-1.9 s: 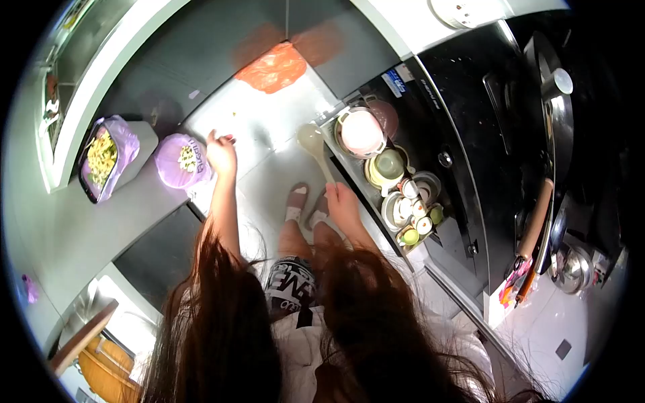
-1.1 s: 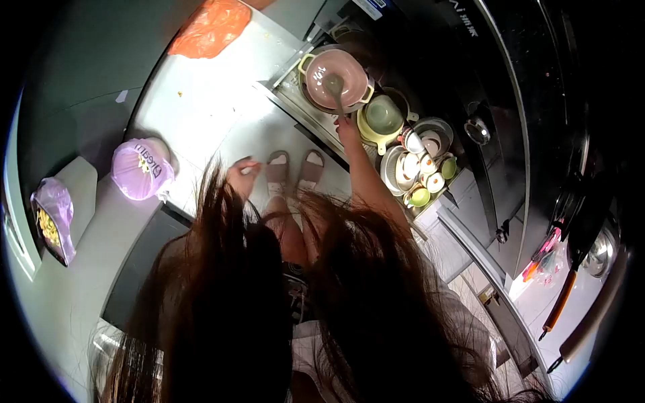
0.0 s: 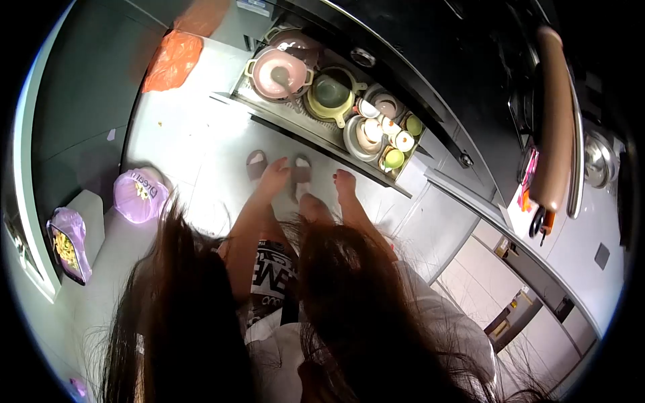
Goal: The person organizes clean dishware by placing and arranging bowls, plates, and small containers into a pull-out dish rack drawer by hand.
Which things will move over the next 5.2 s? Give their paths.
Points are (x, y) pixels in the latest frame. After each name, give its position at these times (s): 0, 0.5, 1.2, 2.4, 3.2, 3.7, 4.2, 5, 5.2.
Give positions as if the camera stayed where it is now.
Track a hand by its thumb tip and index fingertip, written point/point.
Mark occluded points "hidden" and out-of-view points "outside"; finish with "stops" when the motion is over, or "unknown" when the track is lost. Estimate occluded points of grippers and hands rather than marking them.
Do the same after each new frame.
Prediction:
ribbed beige dish with small pink pot: (366, 136) (366, 136) (366, 139) (378, 143) (425, 199) (517, 219) (518, 198) (520, 188) (520, 188)
white deep plate: (352, 140) (352, 140) (359, 147) (357, 140) (364, 139) (382, 176) (346, 152) (311, 172) (315, 167)
left hand: (286, 169)/(284, 159) (338, 172)/(335, 166) (354, 136)/(349, 135) (351, 135)/(347, 137) (353, 132)/(349, 133) (365, 175)/(363, 171) (326, 162)/(324, 163) (297, 207)/(295, 196) (300, 202)/(299, 191)
right hand: (334, 171)/(333, 174) (378, 180)/(375, 182) (379, 146)/(381, 149) (391, 155)/(394, 144) (439, 208)/(440, 198) (524, 230)/(520, 226) (528, 204)/(526, 197) (383, 117)/(383, 117) (382, 120)/(383, 119)

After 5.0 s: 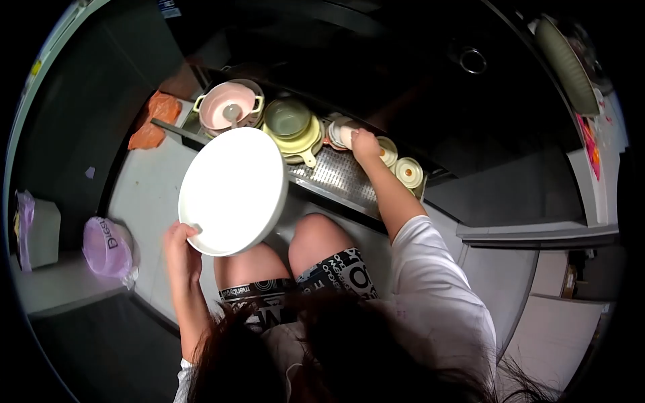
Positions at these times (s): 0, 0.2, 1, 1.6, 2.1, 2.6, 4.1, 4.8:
pink lid with knob: (349, 134) (348, 139) hidden (561, 57) stops
white deep plate: (233, 191) (238, 185) (242, 130) hidden hidden hidden hidden hidden
left hand: (190, 230)/(196, 218) (198, 225)/(205, 212) (130, 184)/(150, 157) unknown

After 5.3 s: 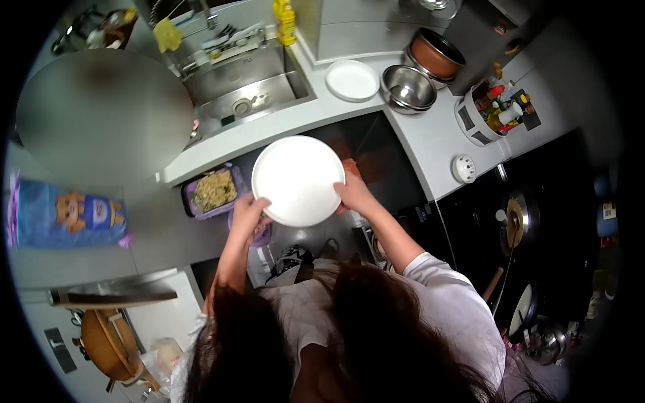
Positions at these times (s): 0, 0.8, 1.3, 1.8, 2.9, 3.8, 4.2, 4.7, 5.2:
white deep plate: (298, 181) (354, 69) (356, 73) (353, 82) (414, 317) (418, 312) (406, 288) (400, 289) (382, 271)
left hand: (266, 201)/(268, 197) (330, 63)/(331, 68) (337, 66)/(335, 66) (333, 67)/(333, 74) (409, 307)/(411, 301) (410, 310)/(407, 298) (394, 279)/(398, 276) (385, 284)/(393, 283) (363, 277)/(371, 274)
right hand: (338, 185)/(334, 177) (376, 81)/(376, 83) (372, 85)/(374, 90) (366, 98)/(373, 100) (414, 335)/(413, 331) (423, 323)/(421, 319) (414, 298)/(412, 293) (414, 300)/(409, 294) (406, 289)/(404, 291)

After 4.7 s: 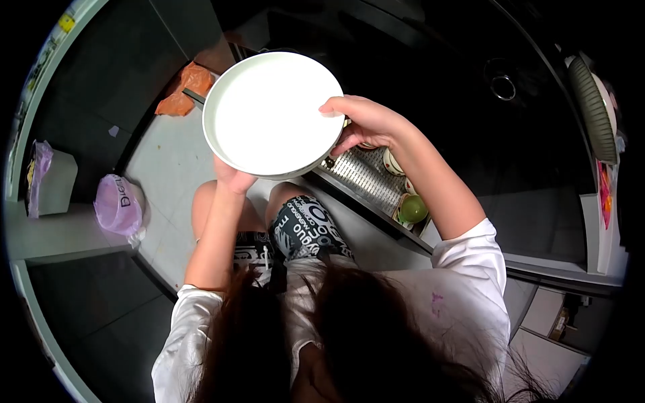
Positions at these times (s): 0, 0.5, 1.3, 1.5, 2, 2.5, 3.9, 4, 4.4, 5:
white deep plate: (273, 114) (217, 117) (166, 153) (167, 154) (171, 156) (177, 153) hidden hidden hidden (320, 121)
yellow dishes stacked with green bowl: (323, 113) (323, 113) (325, 113) (326, 116) (326, 132) (381, 169) hidden hidden hidden hidden
left hand: (223, 130)/(250, 115) (182, 155)/(198, 138) (146, 194)/(157, 171) unknown
right hand: (325, 105)/(320, 115) (353, 141)/(351, 149) (333, 132)/(346, 135) (336, 134)/(343, 132) (348, 149)/(349, 139) (412, 197)/(405, 184) unknown

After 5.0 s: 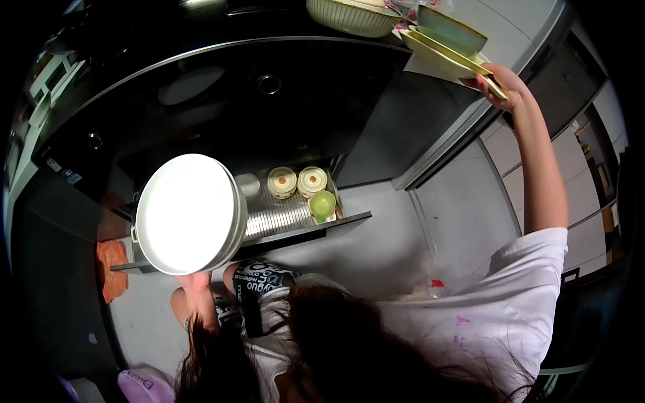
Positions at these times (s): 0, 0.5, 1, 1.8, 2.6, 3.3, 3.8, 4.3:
white deep plate: (187, 214) (199, 210) (166, 231) hidden hidden hidden (176, 220) (197, 208)
white deep plate: hidden hidden hidden hidden hidden hidden (191, 251) (209, 234)
white deep plate: hidden hidden hidden hidden hidden hidden (192, 258) (211, 240)
yellow dishes stacked with green bowl: (445, 47) (430, 36) (428, 34) hidden hidden hidden hidden hidden
beige round plate: (210, 213) (210, 213) (210, 213) (209, 211) (214, 218) (156, 187) (156, 187) hidden
left hand: (167, 249)/(179, 230) (176, 243)/(188, 227) (152, 267)/(160, 248) unknown
right hand: (477, 66)/(469, 71) (456, 54)/(450, 55) (435, 101)/(425, 103) (235, 218)/(235, 218) (257, 219)/(256, 221) (204, 201)/(212, 210) (206, 211)/(200, 218) (224, 209)/(221, 215)

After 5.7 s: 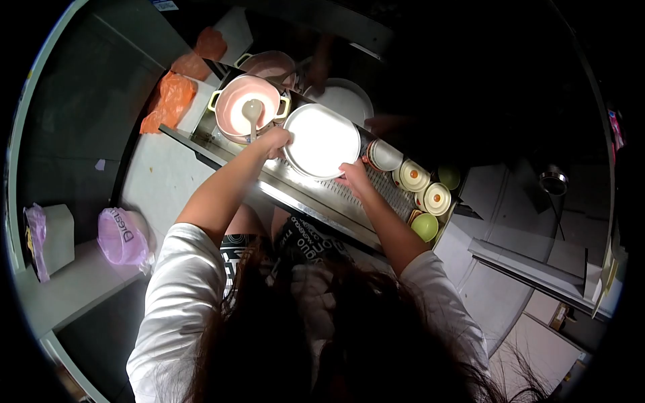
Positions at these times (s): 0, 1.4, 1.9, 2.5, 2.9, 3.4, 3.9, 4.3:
white deep plate: (321, 141) (321, 140) (322, 139) (326, 141) (330, 154) (347, 163) (367, 190) (391, 202)
white deep plate: hidden hidden hidden hidden (302, 181) (317, 194) (329, 217) (355, 221)
white deep plate: hidden hidden hidden hidden (296, 187) (309, 199) (319, 222) (344, 223)
left hand: (291, 141)/(294, 137) (288, 144)/(293, 138) (288, 143)/(294, 137) (291, 151)/(297, 145) (307, 153)/(295, 146) (236, 181)/(244, 178) (166, 274)/(159, 271) (181, 235)/(173, 231)
right hand: (340, 167)/(344, 154) (339, 167)/(346, 156) (344, 166)/(356, 150) (351, 166)/(352, 157) (354, 186)/(343, 176) (371, 199)/(360, 190) (396, 234)/(380, 210) (413, 245)/(397, 227)

